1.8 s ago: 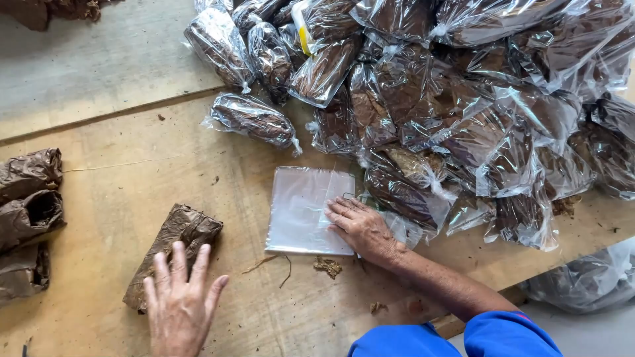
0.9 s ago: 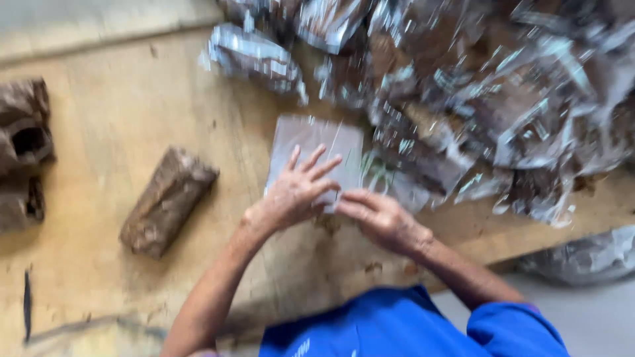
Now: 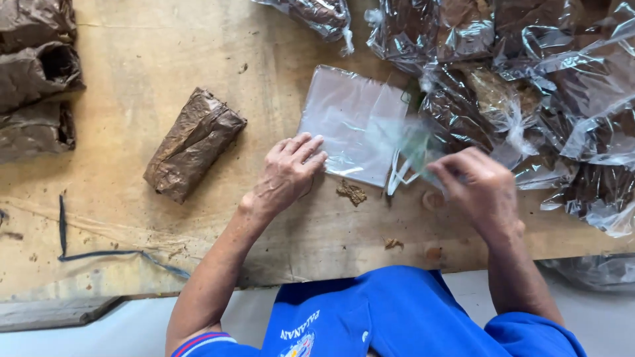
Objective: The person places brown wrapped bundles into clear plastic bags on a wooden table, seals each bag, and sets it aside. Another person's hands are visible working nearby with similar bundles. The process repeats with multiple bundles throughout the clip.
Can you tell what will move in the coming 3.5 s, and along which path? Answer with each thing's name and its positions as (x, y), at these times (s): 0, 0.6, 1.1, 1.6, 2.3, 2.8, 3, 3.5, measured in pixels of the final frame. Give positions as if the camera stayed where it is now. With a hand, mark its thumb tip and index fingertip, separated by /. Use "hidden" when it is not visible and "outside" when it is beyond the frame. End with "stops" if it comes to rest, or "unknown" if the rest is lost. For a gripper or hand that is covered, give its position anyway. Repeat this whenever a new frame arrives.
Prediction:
clear plastic bag: hidden (322, 174) (311, 201) (296, 227) (202, 327) (261, 250) (266, 245) (277, 233)
stack of clear plastic bags: (352, 126) (327, 132) (329, 123) (332, 129) stops
left hand: (325, 165)/(324, 157) (299, 180)/(300, 174) (289, 216)/(285, 199) (294, 256)/(302, 254) (102, 339)/(120, 336) (214, 211)/(208, 218) (254, 206)/(245, 211) (256, 189)/(261, 196)
right hand: (432, 164)/(437, 166) (410, 192)/(414, 149) (320, 158)/(322, 147) (320, 278)/(309, 249) (317, 299)/(283, 270) (319, 245)/(312, 183) (298, 218)/(304, 141) (287, 159)/(301, 169)

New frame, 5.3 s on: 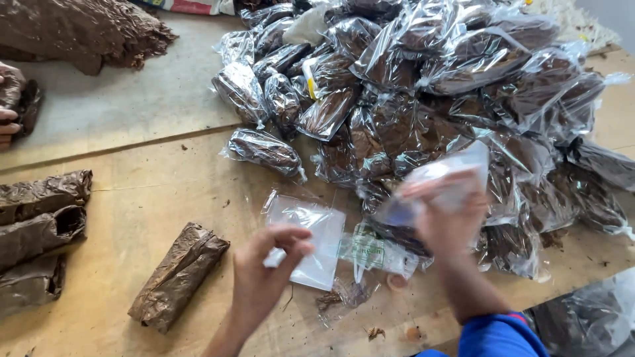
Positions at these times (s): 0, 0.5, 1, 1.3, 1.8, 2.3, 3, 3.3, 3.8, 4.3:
brown wrapped bundle: (179, 277) (179, 277) (179, 277) (179, 277) (163, 280) (183, 273) (264, 294) (283, 305) (272, 309) (283, 309)
clear plastic bag: (442, 183) (291, 238) (290, 250) (286, 251) (310, 220) (292, 200) (270, 238) (275, 234) (269, 250) (272, 272)
left hand: (309, 247)/(301, 229) (280, 268)/(277, 267) (248, 253)/(244, 260) (255, 257)/(254, 261) (218, 257)/(204, 241) (193, 292)/(181, 265) (268, 304)/(243, 270) (285, 306)/(264, 264) (275, 307)/(267, 281) (288, 313)/(257, 291)
right hand: (444, 184)/(445, 193) (288, 264)/(287, 260) (323, 230)/(318, 231) (310, 253)/(315, 250) (328, 234)/(333, 223) (295, 233)/(268, 239) (289, 262)/(245, 243) (290, 270)/(235, 255) (291, 284)/(271, 278) (310, 315)/(306, 287)

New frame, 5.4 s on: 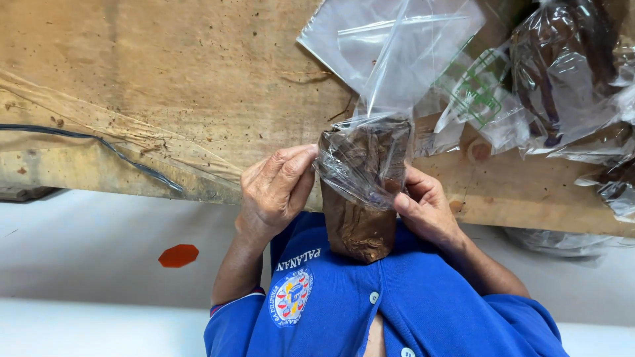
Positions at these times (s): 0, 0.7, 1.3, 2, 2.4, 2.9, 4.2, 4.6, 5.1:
brown wrapped bundle: (361, 188) (365, 179) (429, 212) hidden hidden (335, 269) (372, 153) (380, 166) (384, 180)
clear plastic bag: (372, 139) (375, 147) (428, 178) hidden hidden hidden (420, 118) (425, 141) (477, 180)
left hand: (315, 160)/(322, 153) (339, 228)/(327, 226) (362, 267)/(357, 256) unknown
right hand: (393, 197)/(383, 180) (420, 219)/(400, 210) (521, 238)/(512, 207) unknown

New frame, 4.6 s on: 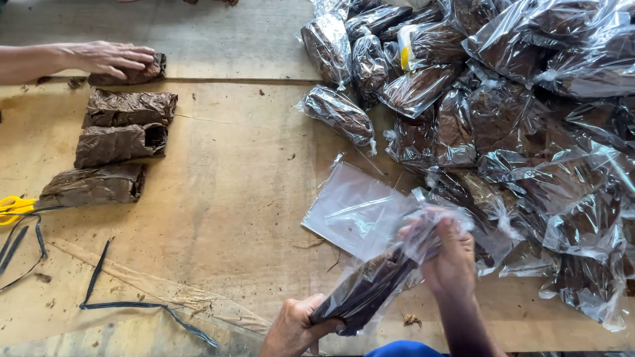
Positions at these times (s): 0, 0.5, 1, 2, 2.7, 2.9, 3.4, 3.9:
brown wrapped bundle: (365, 288) (373, 301) (356, 296) hidden (440, 307) (431, 259) (350, 307) (381, 256)
clear plastic bag: (387, 266) (418, 279) (392, 281) (405, 340) (390, 265) (396, 242) (330, 309) (385, 251)
left hand: (344, 323)/(330, 322) (343, 329)/(337, 325) (359, 329)/(325, 262) (416, 336)/(407, 297) (342, 232)/(334, 227) (348, 239)/(344, 229) (390, 274)/(393, 262) (370, 253)/(382, 256)
right hand: (441, 223)/(429, 220) (525, 257)/(464, 194) (391, 289)/(378, 280) (377, 346)/(357, 323) (408, 286)/(410, 282) (399, 244)/(402, 233) (436, 329)/(424, 330) (389, 256)/(380, 237)

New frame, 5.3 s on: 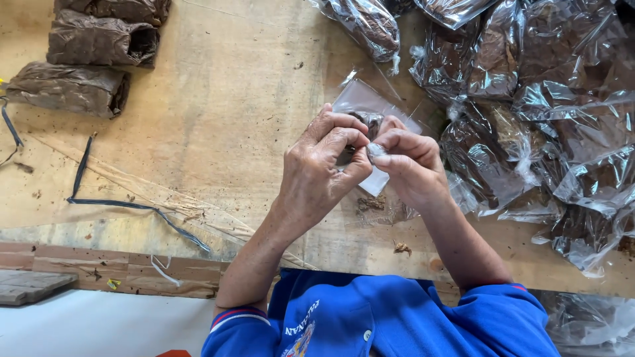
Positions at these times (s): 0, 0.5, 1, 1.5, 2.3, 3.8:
brown wrapped bundle: (359, 139) (359, 133) (380, 125) (371, 149) (388, 175) hidden
clear plastic bag: (367, 145) (366, 136) (380, 129) (371, 149) (369, 172) hidden
clear plastic bag: (377, 111) (377, 111) (377, 111) (377, 111) (377, 111) (384, 140)
left hand: (361, 147)/(367, 145) (374, 159)/(387, 141) (375, 145)/(382, 139) (359, 144)/(356, 145) (298, 151)/(299, 159) (260, 225)/(268, 225)
right hand: (374, 160)/(373, 156) (379, 148)/(372, 151) (376, 148)/(373, 149) (381, 142)/(383, 122) (372, 198)/(364, 149) (413, 142)/(409, 126)

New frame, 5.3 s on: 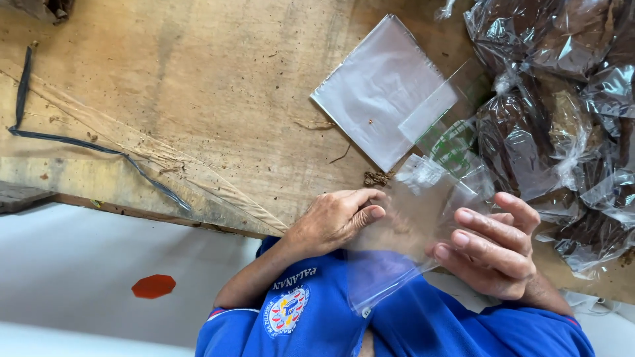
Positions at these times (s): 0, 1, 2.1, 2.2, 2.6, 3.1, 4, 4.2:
clear plastic bag: (407, 233) (371, 177) (348, 206) (355, 202) (354, 206) (361, 203) (417, 181) (427, 177)
brown wrapped bundle: (42, 8) (42, 8) (42, 8) (42, 8) outside (106, 62) (210, 129) (210, 129)
brown wrapped bundle: outside outside outside outside outside (181, 22) (256, 80) (256, 80)
left hand: (380, 213)/(384, 199) (387, 215)/(366, 203) (334, 176)/(323, 132) (262, 97)/(235, 56) outside (233, 102)/(209, 42) outside outside
right hand: (434, 246)/(437, 253) (385, 205)/(379, 197) (389, 208)/(406, 204) (400, 203)/(413, 201) (400, 196)/(413, 196) (405, 194)/(419, 194) (491, 174)/(479, 174) (497, 172)/(488, 172)

